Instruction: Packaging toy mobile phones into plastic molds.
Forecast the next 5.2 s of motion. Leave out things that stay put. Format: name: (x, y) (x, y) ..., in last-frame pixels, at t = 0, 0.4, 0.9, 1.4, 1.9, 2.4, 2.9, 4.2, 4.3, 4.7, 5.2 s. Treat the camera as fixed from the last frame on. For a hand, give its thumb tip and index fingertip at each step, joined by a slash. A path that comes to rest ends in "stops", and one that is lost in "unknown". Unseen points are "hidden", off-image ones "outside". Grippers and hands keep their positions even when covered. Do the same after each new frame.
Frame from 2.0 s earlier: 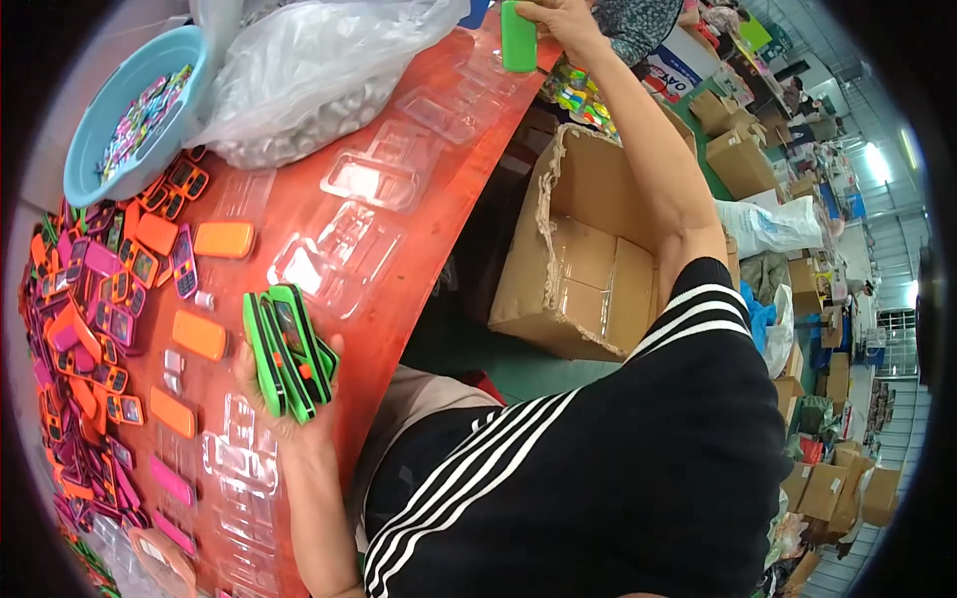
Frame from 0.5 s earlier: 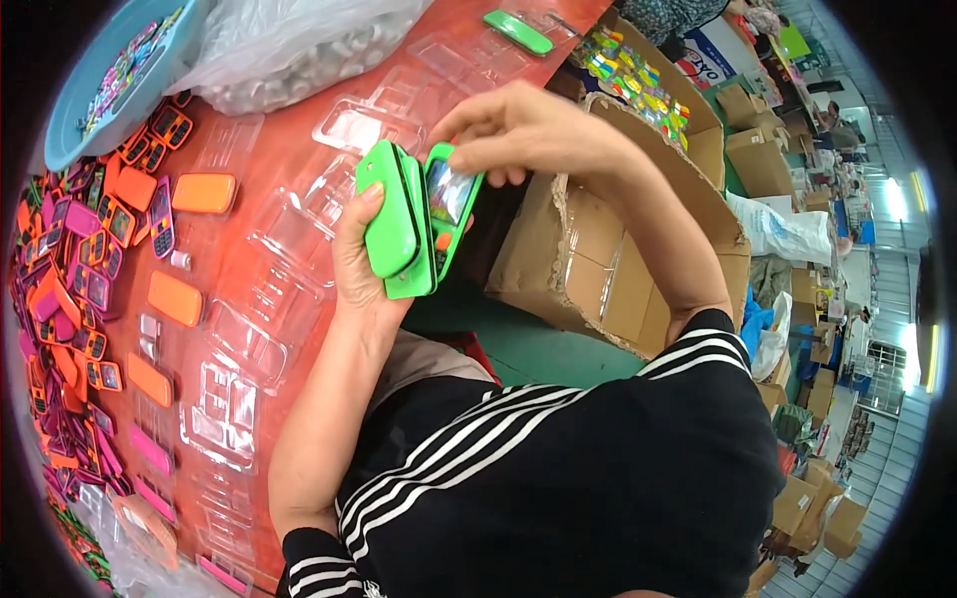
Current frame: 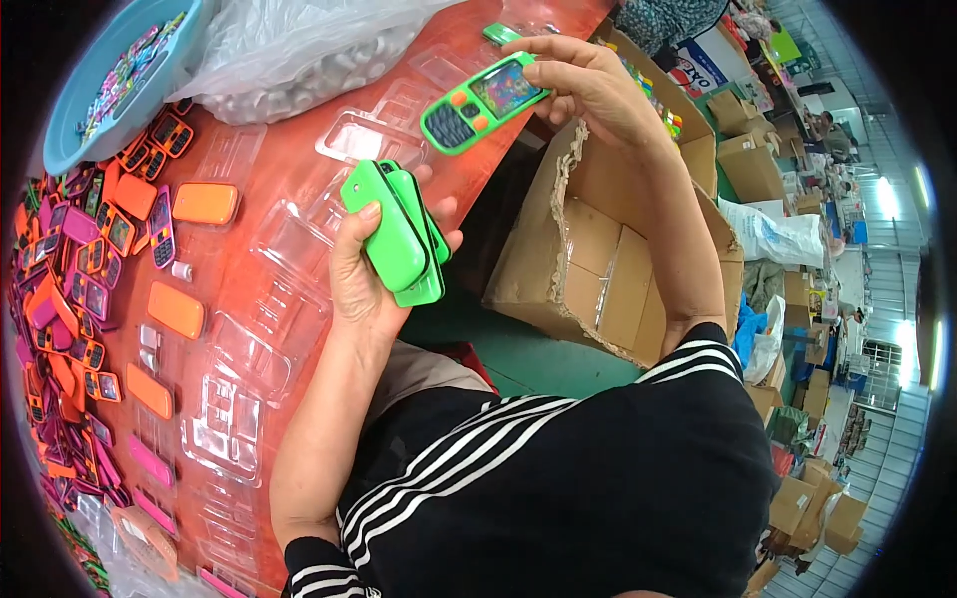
green toy phone: (483, 103) (526, 65) (453, 83) stops
green toy phone: (383, 226) (370, 235) (357, 250) (354, 232) (398, 129) (357, 159) stops
green toy phone: (416, 259) (402, 265) (388, 278) (387, 270) (359, 286) (333, 275) (348, 220) (284, 280) stops
green toy phone: (428, 227) (418, 242) (399, 249) (373, 255) (346, 261) (280, 264) (269, 365) (243, 355) (251, 359) stops
left hand: (375, 203)/(402, 175) (359, 215)/(387, 185) (343, 233)/(370, 197) (336, 216)/(341, 190) (291, 261)/(336, 232) (279, 269)/(279, 241) (217, 380)/(229, 342) (258, 477)/(276, 439) (244, 472)/(260, 435) (113, 260)/(68, 275) (120, 256)/(91, 247)
right hand: (532, 71)/(517, 55) (520, 31)/(523, 14) (425, 43)/(457, 39) (384, 229)/(390, 194) (411, 131)/(413, 111) (359, 304)/(357, 258) (306, 196)/(296, 197) (289, 376)/(260, 374) (278, 366)/(251, 355) (143, 206)/(149, 158) (151, 179)/(168, 156)

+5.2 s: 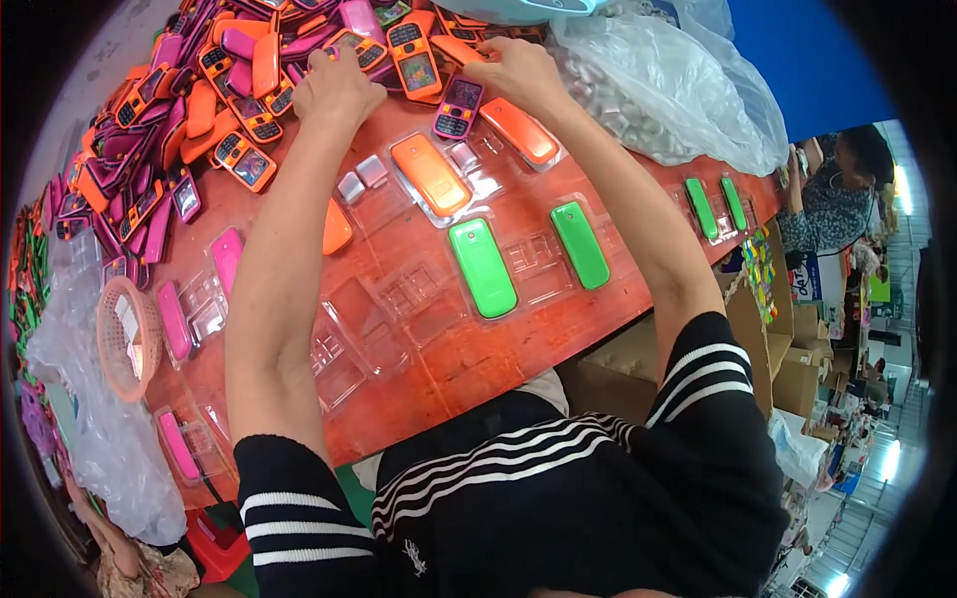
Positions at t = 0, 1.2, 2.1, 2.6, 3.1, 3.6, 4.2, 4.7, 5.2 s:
orange toy phone: (459, 51) (403, 331) (372, 325) stops
pink toy phone: hidden (188, 221) (273, 322) (273, 379) (280, 386) stops
orange toy phone: hidden hidden (172, 352) (194, 408) (230, 408) (222, 402) (226, 427) stops
pair of pink toy phones: hidden hidden (197, 422) (218, 467) (250, 467) (294, 518) (292, 475) (285, 355) hidden
left hand: (367, 86)/(340, 51) (136, 201)/(146, 187) (212, 433)/(208, 394) (230, 478)/(221, 443) (268, 487)/(263, 446) (314, 536)/(287, 492) (307, 493)/(313, 454) (257, 346)/(270, 304) outside
right hand: (472, 66)/(487, 64) (426, 288)/(368, 306) (272, 317)/(253, 286) (312, 411)/(277, 406) (216, 440)/(200, 411) (192, 404)/(185, 380) (276, 479)/(257, 452) (356, 352)/(339, 314) (470, 315)/(451, 303)

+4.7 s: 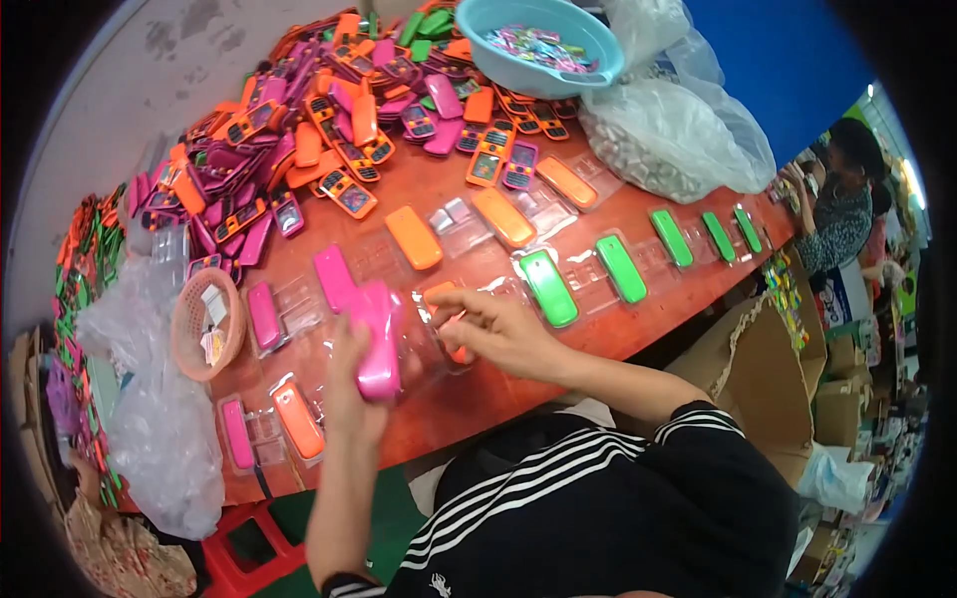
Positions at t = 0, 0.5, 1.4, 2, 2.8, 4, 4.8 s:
purple toy phone: (520, 164) (520, 164) (520, 164) (488, 123) hidden hidden hidden
clear plastic bag of white packets: (676, 138) (676, 138) (676, 138) (676, 138) (676, 138) (652, 138) (658, 131)
left hand: (356, 323)/(365, 299) (368, 59)/(373, 61) (441, 128)/(432, 104) (446, 145)/(440, 125) (474, 143)/(482, 117) (488, 253)/(482, 231) (269, 325)/(253, 307)
right hand: (443, 332)/(427, 307) (533, 312)/(516, 306) (496, 148)/(504, 136) (464, 118)/(466, 112) (570, 129)/(559, 127) (657, 118)/(667, 116) (622, 112)/(623, 93)

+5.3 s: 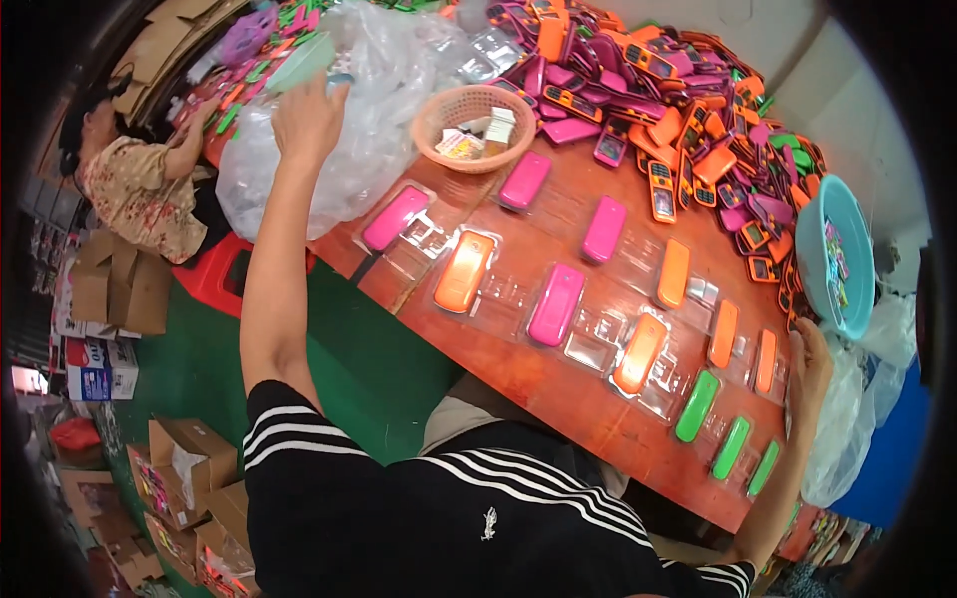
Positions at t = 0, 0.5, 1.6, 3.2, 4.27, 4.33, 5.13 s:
small blue plastic bowl: (338, 81) (318, 92) (464, 267) (483, 322) (488, 317) (490, 316) (507, 321)
small white and pink packet: hidden hidden (509, 230) (545, 194) stops
small white and green packet: hidden hidden (530, 259) (535, 315) (566, 214) stops
small white and green packet: hidden hidden (487, 263) (500, 320) (506, 313) stops
small white and pink packet: hidden hidden (518, 292) (525, 341) (532, 336) (534, 335) hidden
small white and green packet: hidden hidden (485, 307) (504, 358) (511, 353) (513, 351) (529, 361)
left hand: (346, 92)/(331, 81) (286, 101)/(283, 106) (375, 266)/(398, 244) (426, 339)/(432, 306) (429, 336)/(432, 303) (431, 333)/(434, 300) (454, 349)/(456, 307)
right hand: (797, 335)/(801, 324) (759, 322)/(762, 313) (632, 265)/(626, 245) (554, 219)/(550, 205) (565, 205)/(570, 198) (565, 206)/(569, 198) (524, 321)/(527, 303)

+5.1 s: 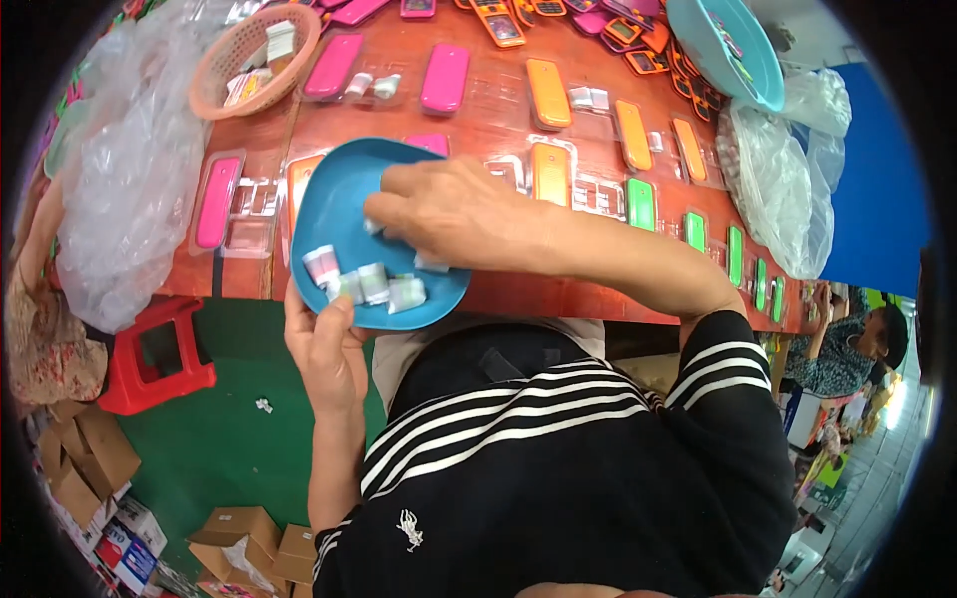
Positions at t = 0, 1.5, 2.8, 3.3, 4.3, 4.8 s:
small blue plastic bowl: (381, 233) (409, 203) (416, 214) (418, 218) (419, 201) (467, 175)
small white and green packet: (374, 224) (479, 100) stops
small white and pink packet: hidden (472, 183) hidden (502, 106) (508, 104) (511, 102)
small white and green packet: (431, 262) (452, 229) (458, 243) (460, 247) (461, 230) (501, 221)
left hand: (342, 300)/(321, 253) (357, 259)/(347, 222) (360, 268)/(346, 230) (365, 271)/(349, 232) (366, 248)/(355, 212) (418, 214)/(405, 182)
right hand: (399, 223)/(390, 201) (487, 110)/(490, 92) (508, 93)/(501, 82) (500, 92)/(503, 84) (488, 102)/(476, 89) (514, 220)/(505, 202)

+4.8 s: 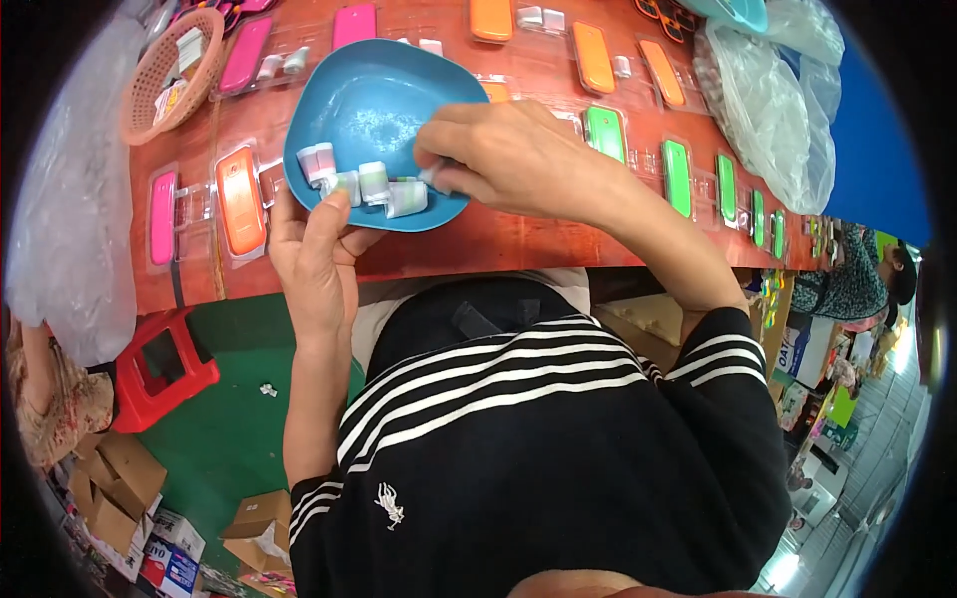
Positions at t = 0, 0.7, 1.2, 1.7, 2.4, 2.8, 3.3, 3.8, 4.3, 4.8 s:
small blue plastic bowl: (386, 135) (438, 136) (446, 136) (461, 137) (483, 184) (430, 202) (392, 209) (389, 208) (384, 209) (379, 210)
small white and pink packet: (431, 46) (431, 46) (431, 46) (431, 46) (431, 46) (431, 46) (431, 54) (420, 26) (410, 39) (411, 44)
small white and green packet: (437, 176) (497, 76) (528, 32) (522, 38) (578, 48) (528, 74) (526, 70) (525, 65) hidden hidden
left hand: (335, 189)/(323, 156) (373, 184)/(362, 148) (384, 183)/(369, 143) (392, 182)/(381, 146) (416, 224)/(406, 179) (357, 252)/(347, 203) (327, 265)/(318, 218) (321, 265)/(312, 217) unknown
right hand: (451, 173)/(439, 154) (544, 48)/(539, 38) (541, 41)/(538, 32) (525, 41)/(525, 26) (587, 47)/(581, 39) (521, 62)/(518, 56) (438, 58)/(442, 42) (431, 12)/(434, 9) (420, 28)/(412, 24) (408, 63)/(400, 48)

